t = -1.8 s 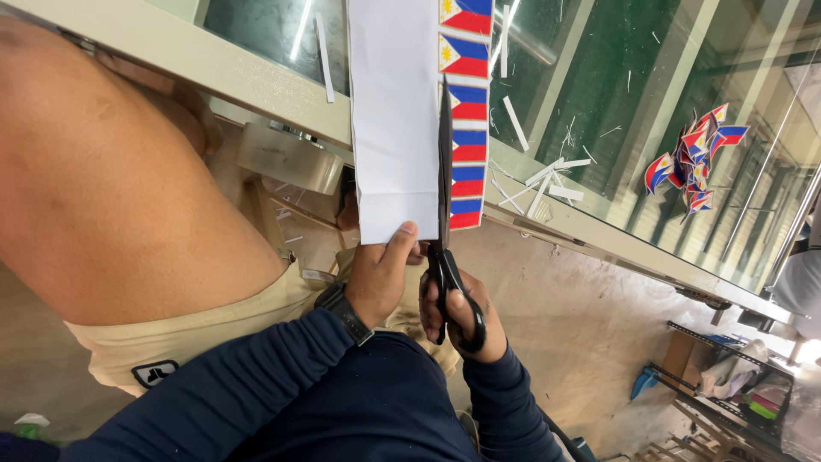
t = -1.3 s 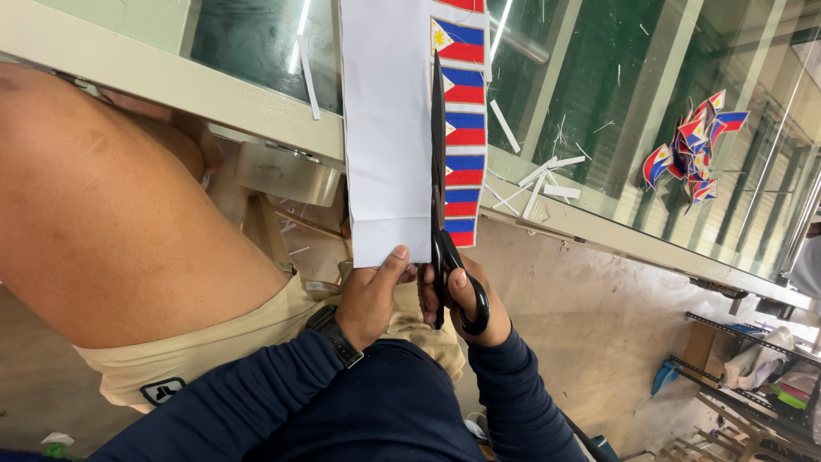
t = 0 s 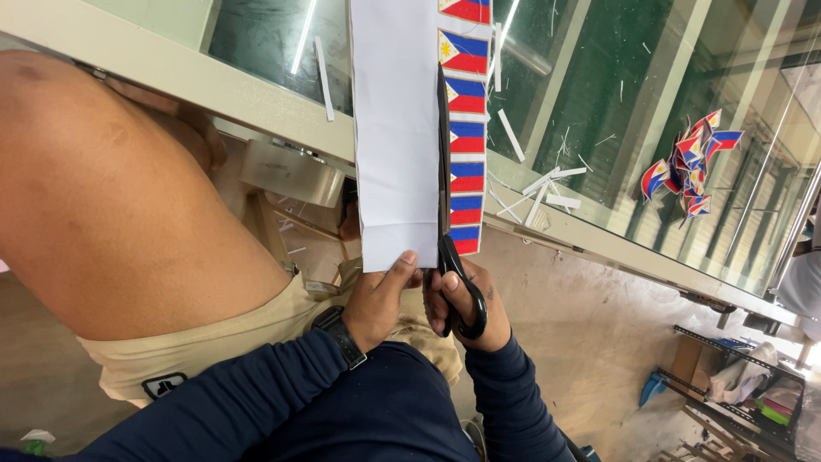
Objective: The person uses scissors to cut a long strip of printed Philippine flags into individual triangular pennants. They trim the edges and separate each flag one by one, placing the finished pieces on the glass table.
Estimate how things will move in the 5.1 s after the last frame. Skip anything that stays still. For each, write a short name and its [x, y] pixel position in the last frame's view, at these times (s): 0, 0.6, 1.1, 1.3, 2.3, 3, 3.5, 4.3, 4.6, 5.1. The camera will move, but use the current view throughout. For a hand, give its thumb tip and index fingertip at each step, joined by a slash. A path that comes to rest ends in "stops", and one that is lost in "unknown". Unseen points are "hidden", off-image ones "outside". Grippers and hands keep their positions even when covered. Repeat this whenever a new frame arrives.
large black scissors: [445, 228] [446, 206] [448, 182] [448, 182] [449, 187] [459, 154] [463, 148] [458, 146] [464, 104] [462, 75]
strip of Philippine flags: [434, 139] [435, 117] [436, 110] [437, 112] [436, 117] [447, 109] [450, 107] [445, 105] [446, 78] [446, 68]
left hand: [407, 252]/[426, 259] [410, 248]/[432, 260] [412, 252]/[434, 267] [412, 256]/[434, 273] [414, 259]/[429, 280] [417, 263]/[428, 292] [426, 267]/[437, 291] [425, 266]/[437, 288] [428, 249]/[444, 269] [427, 244]/[444, 263]
right hand: [452, 275]/[435, 288] [473, 248]/[436, 269] [468, 224]/[438, 251] [468, 225]/[436, 256] [448, 227]/[447, 260] [462, 219]/[477, 195] [467, 214]/[479, 184] [451, 208]/[448, 182] [467, 179]/[483, 133] [448, 147]/[458, 102]

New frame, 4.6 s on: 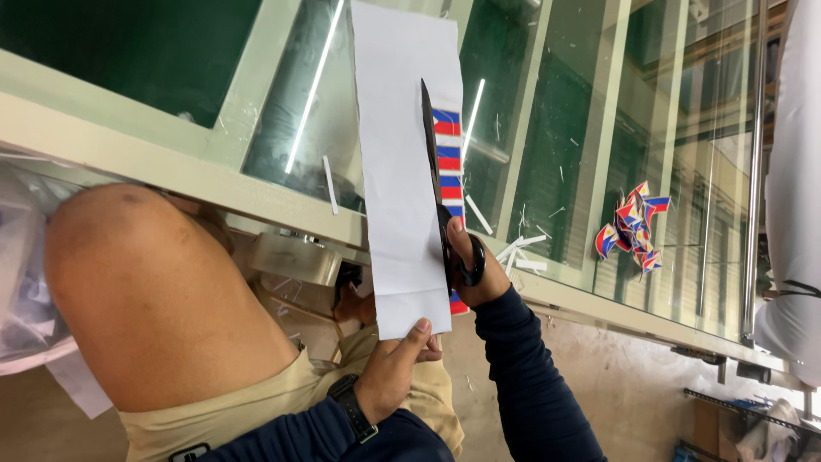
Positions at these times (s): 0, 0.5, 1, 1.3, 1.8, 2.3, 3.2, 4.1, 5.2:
large black scissors: [439, 199] [435, 179] [428, 146] [430, 127] [427, 129] [432, 111] [423, 71] [435, 115] [558, 232]
strip of Philippine flags: [423, 180] [422, 173] [413, 171] [413, 171] [409, 162] [414, 164] [412, 166] [430, 160] [430, 160]
left hand: [421, 318]/[438, 337] [420, 315]/[437, 331] [411, 297]/[428, 306] [411, 299]/[428, 316] [411, 298]/[429, 304] [409, 300]/[425, 320] [394, 289]/[403, 318] outside [18, 210]/outside
right hand: [449, 256]/[456, 220] [430, 232]/[434, 197] [439, 151]/[435, 202] [442, 126]/[421, 171] [433, 118]/[425, 167] [441, 106]/[415, 148] [419, 43]/[415, 107] [479, 145]/[456, 174] [516, 284]/[531, 280]

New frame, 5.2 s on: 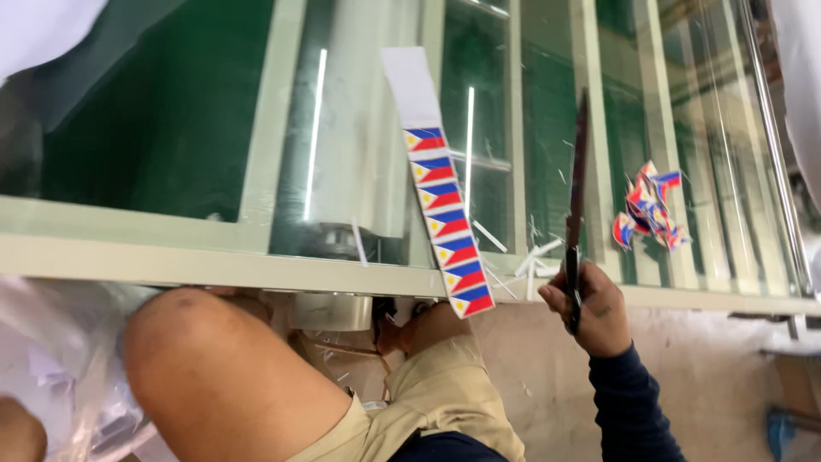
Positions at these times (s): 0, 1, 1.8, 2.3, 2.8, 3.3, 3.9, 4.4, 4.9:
large black scissors: [573, 231] [533, 290] [606, 244] [618, 191] [492, 258] [495, 272] [496, 263] [489, 264] [488, 268]
strip of Philippine flags: [439, 193] [430, 202] [449, 246] [416, 196] [426, 268] [442, 284] [431, 277] stops
left hand: [100, 324]/[54, 292] outside/[487, 422] [409, 192]/[419, 137] [380, 210]/[362, 204] [382, 288]/[382, 292] [379, 276]/[368, 285] [426, 343]/[419, 321] [395, 325]/[412, 310] [382, 318]/[405, 314]
right hand: [544, 289]/[558, 282] [473, 317]/[486, 319] [548, 317]/[566, 296] [574, 249]/[591, 247] [442, 301]/[450, 303] [440, 313]/[455, 313] [443, 303]/[456, 301] [435, 303]/[450, 301] [439, 313]/[453, 308]

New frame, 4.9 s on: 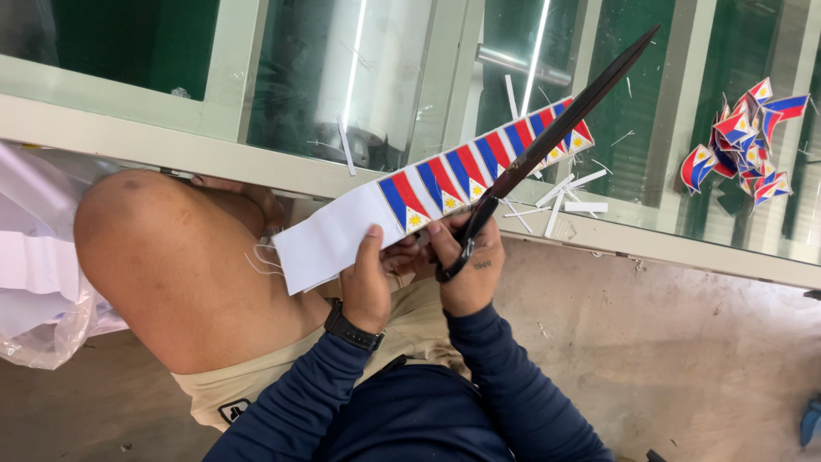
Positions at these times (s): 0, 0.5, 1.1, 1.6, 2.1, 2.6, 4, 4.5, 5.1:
large black scissors: [503, 186] [478, 337] [453, 304] [452, 297] [453, 294] stops
strip of Philippine flags: [434, 187] [450, 180] [456, 183] stops
left hand: [375, 228]/[404, 228] [395, 220]/[412, 220] [408, 227]/[418, 223] [412, 228]/[420, 221] stops
right hand: [438, 231]/[455, 228] [522, 413]/[484, 391] [492, 365]/[460, 354] [484, 360]/[456, 346] [486, 356]/[457, 343] [485, 357]/[456, 344] [475, 355]/[465, 351] [472, 354]/[469, 355] [474, 352]/[474, 354]

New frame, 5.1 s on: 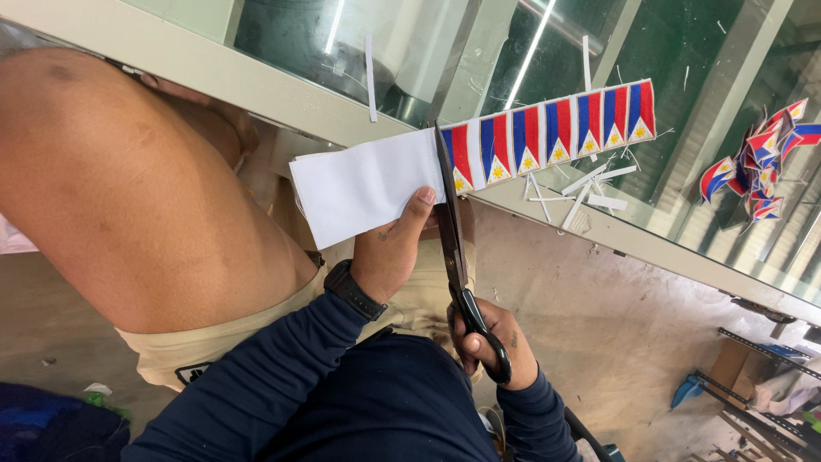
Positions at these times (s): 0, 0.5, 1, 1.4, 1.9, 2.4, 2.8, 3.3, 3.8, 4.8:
large black scissors: [455, 266] [459, 256] [455, 225] [455, 224] [514, 191] [652, 244] [542, 286] [489, 274] [484, 315] [475, 295]
strip of Philippine flags: [480, 153] [484, 151] [486, 151] [487, 151] [550, 126] [550, 126] [540, 126] [509, 129] [496, 120] [507, 136]
left hand: [427, 193]/[437, 188] [428, 191]/[437, 183] [430, 196]/[440, 195] [426, 196]/[435, 193] outside unknown
right hand: [470, 339]/[462, 334] [498, 336]/[460, 320] [495, 306]/[458, 296] [482, 299]/[464, 299] [540, 290]/[491, 264] [623, 345]/[581, 291] [529, 383]/[499, 321] [457, 336]/[470, 317] [517, 384]/[478, 356] [511, 360]/[469, 335]

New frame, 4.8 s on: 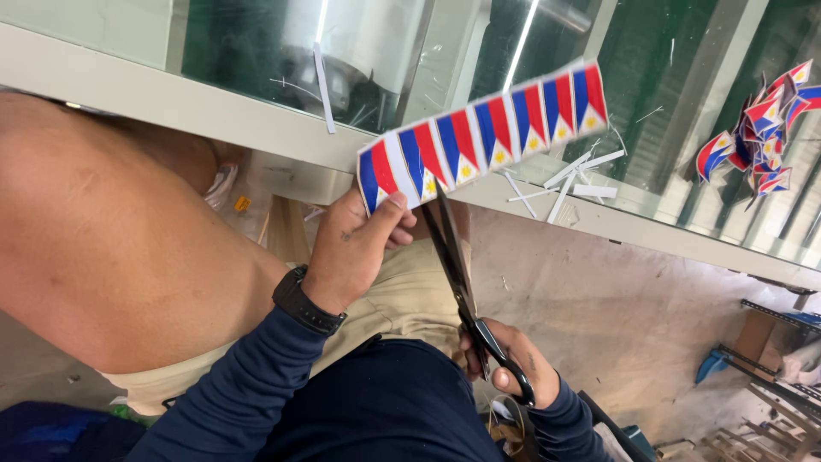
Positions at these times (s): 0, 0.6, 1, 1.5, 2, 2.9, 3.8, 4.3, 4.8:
large black scissors: [464, 305] [447, 278] [447, 274] [445, 271] [446, 270] [440, 250] [442, 247] [439, 261] [448, 311]
strip of Philippine flags: [485, 136] [486, 133] [487, 136] [485, 137] [484, 136] [491, 142] [484, 145] [508, 146] [508, 146]
single Philippine flag patch: hidden hidden hidden hidden hidden hidden hidden [370, 160] [388, 199]
left hand: [397, 195]/[407, 198] [409, 195]/[416, 187] [410, 195]/[418, 189] [408, 195]/[416, 188] [405, 186]/[420, 190] [407, 185]/[423, 206] [406, 183]/[420, 204] [380, 179]/[396, 175] [394, 229]/[391, 229]
right hand: [503, 376]/[464, 345] [476, 353]/[444, 325] [476, 353]/[445, 325] [471, 350]/[450, 333] [463, 346]/[456, 333] [486, 331]/[452, 314] [475, 323]/[461, 317] [490, 358]/[450, 325] [479, 457]/[445, 357]

